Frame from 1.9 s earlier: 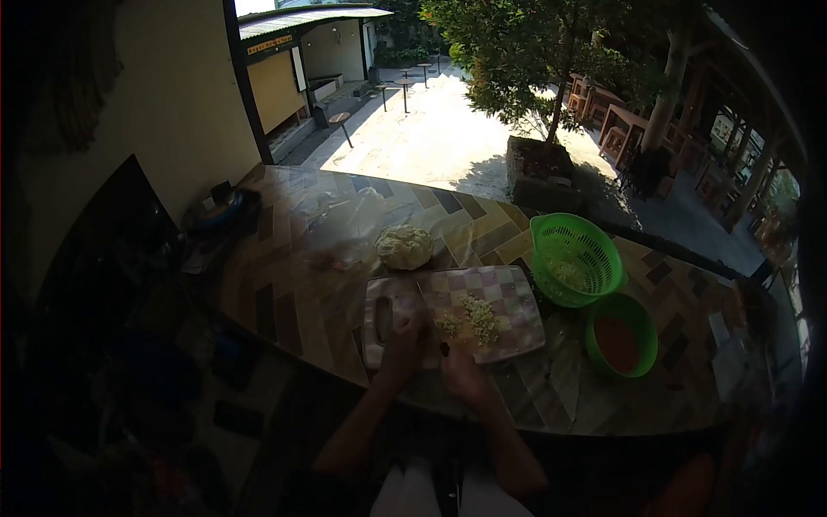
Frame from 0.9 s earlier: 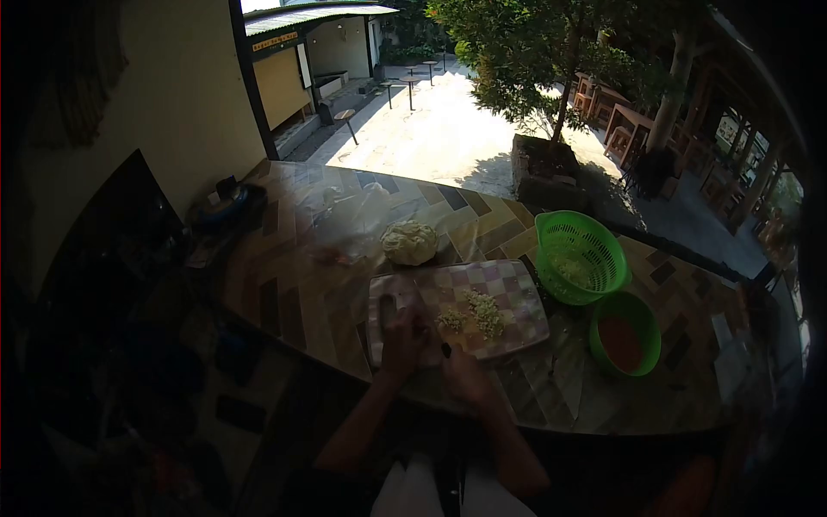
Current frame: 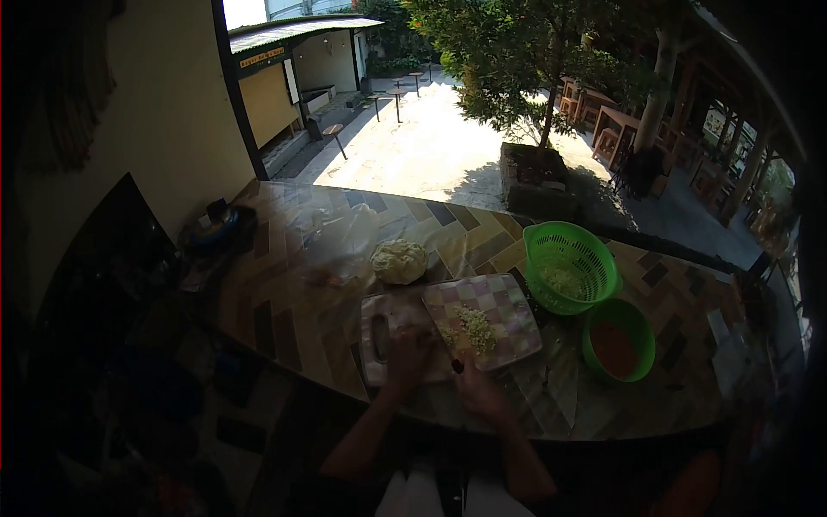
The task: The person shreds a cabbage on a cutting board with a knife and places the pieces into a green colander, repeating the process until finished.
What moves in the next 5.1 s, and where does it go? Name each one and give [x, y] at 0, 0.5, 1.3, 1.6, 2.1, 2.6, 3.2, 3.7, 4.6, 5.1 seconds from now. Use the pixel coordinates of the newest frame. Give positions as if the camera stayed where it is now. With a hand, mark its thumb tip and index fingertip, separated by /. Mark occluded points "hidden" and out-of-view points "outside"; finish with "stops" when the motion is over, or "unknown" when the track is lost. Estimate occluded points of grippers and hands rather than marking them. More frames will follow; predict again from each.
kitchen knife with black handle: [445, 340] [445, 338] [459, 333] [457, 322] [469, 324] [472, 322] [468, 326] [481, 327] [482, 317] [489, 320]
left hand: [431, 340]/[430, 333] [437, 335]/[440, 329] [444, 345]/[445, 342] [446, 346]/[446, 339] [456, 342]/[460, 335] [463, 342]/[463, 337] [463, 340]/[463, 337] [473, 343]/[476, 338] [477, 345]/[481, 341] [471, 334]/[472, 329]
right hand: [455, 374]/[462, 363] [455, 377]/[465, 363] [475, 369]/[480, 364] [475, 363]/[476, 352] [481, 362]/[488, 352] [485, 356]/[490, 350] [476, 363]/[482, 359] [496, 362]/[500, 346] [498, 352]/[501, 342] [497, 358]/[494, 361]

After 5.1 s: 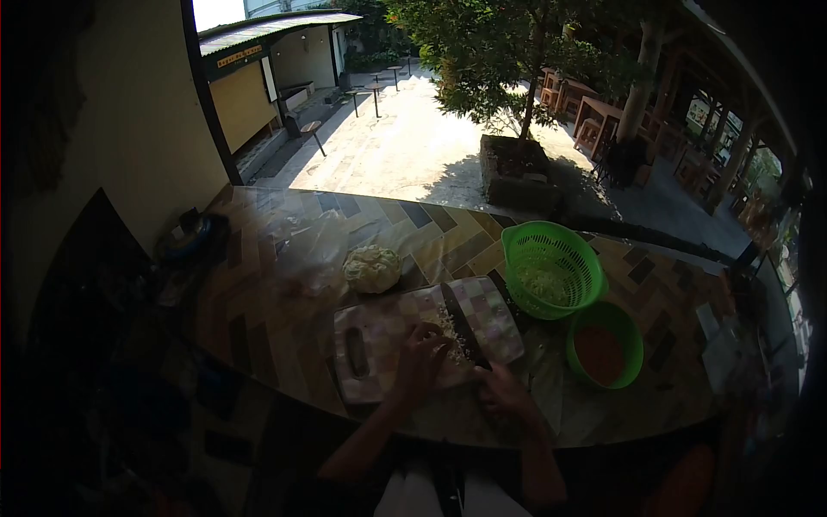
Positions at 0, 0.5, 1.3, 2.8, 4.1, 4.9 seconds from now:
kitchen knife with black handle: [467, 331] [465, 334] [463, 346] [458, 364] [497, 337] [465, 353]
left hand: [447, 347]/[449, 342] [436, 351]/[434, 347] [459, 378]/[467, 344] [442, 357]/[450, 344] [422, 365]/[414, 335] [447, 353]/[449, 328]
right hand: [476, 371]/[473, 373] [476, 371]/[474, 383] [475, 375]/[470, 387] [471, 394]/[481, 379] [509, 372]/[514, 363] [476, 382]/[485, 371]

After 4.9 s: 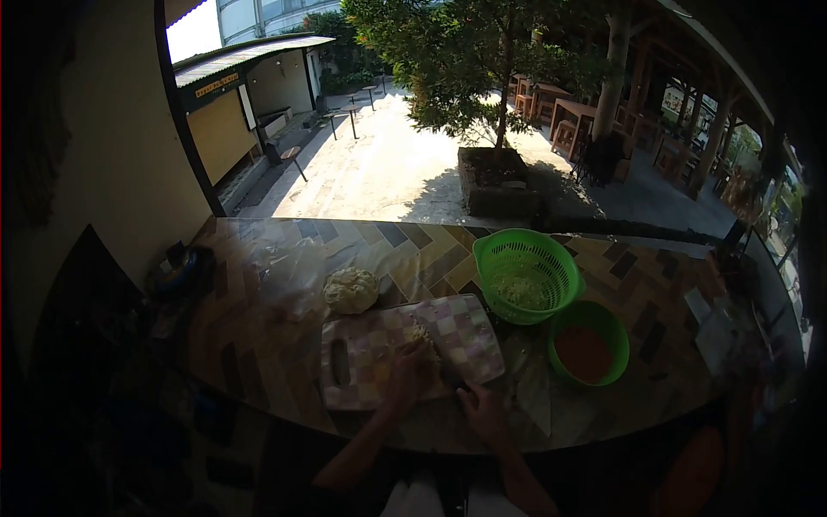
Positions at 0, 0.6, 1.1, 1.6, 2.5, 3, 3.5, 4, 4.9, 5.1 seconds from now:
kitchen knife with black handle: [446, 364] [438, 362] [457, 341] [548, 284] [555, 276] [550, 273] [459, 330] [453, 348] [448, 361] [432, 368]
chopped cabbage pieces: [424, 345] [419, 343] [439, 322] [528, 274] [524, 293] stops
chopped cabbage pieces: hidden hidden [436, 348] [436, 348] [436, 348] [436, 348] [436, 348] [436, 348] [416, 363] [407, 362]
left hand: [428, 366]/[428, 342] [422, 363]/[425, 341] [436, 332]/[440, 311] [521, 275]/[525, 270] [537, 276]/[543, 264] [521, 273]/[521, 261] [380, 326]/[380, 320] [376, 360]/[376, 342] [405, 371]/[411, 349] [406, 369]/[410, 352]
right hand: [458, 392]/[468, 380] [455, 391]/[456, 386] [477, 366]/[472, 364] [564, 309]/[570, 300] [572, 304]/[575, 299] [568, 309]/[572, 303] [493, 357]/[495, 347] [497, 376]/[494, 362] [462, 393]/[472, 383] [443, 398]/[453, 389]

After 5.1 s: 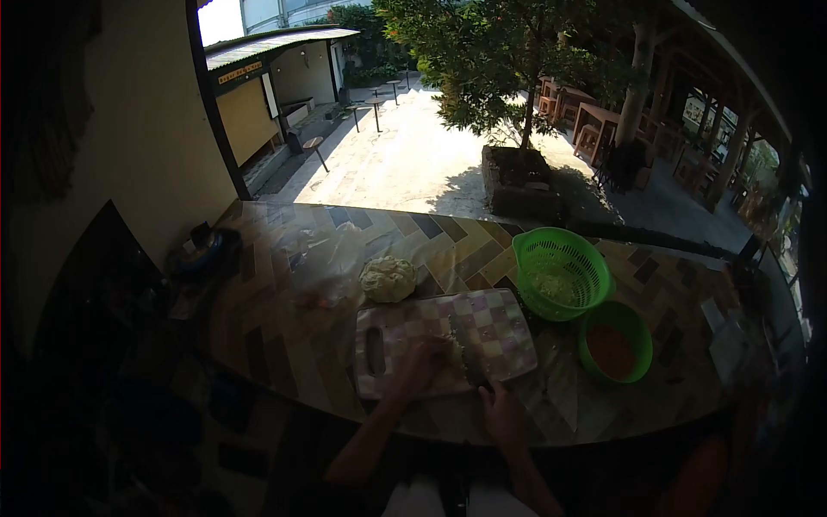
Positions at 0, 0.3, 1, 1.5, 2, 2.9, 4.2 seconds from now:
kitchen knife with black handle: [470, 359] [462, 357] [548, 287] [589, 268] [589, 267] [590, 268] [497, 330]
chopped cabbage pieces: [454, 350] [452, 348] [538, 276] [573, 268] [557, 288] stops
left hand: [444, 359]/[448, 342] [445, 356]/[449, 338] [533, 277]/[537, 261] [556, 266]/[560, 261] [555, 256]/[557, 235] [587, 268]/[589, 260] [434, 306]/[435, 298]
right hand: [480, 388]/[489, 380] [474, 390]/[480, 384] [563, 316]/[561, 324] [602, 296]/[608, 296] [604, 294]/[608, 295] [605, 295]/[608, 295] [533, 358]/[536, 351]

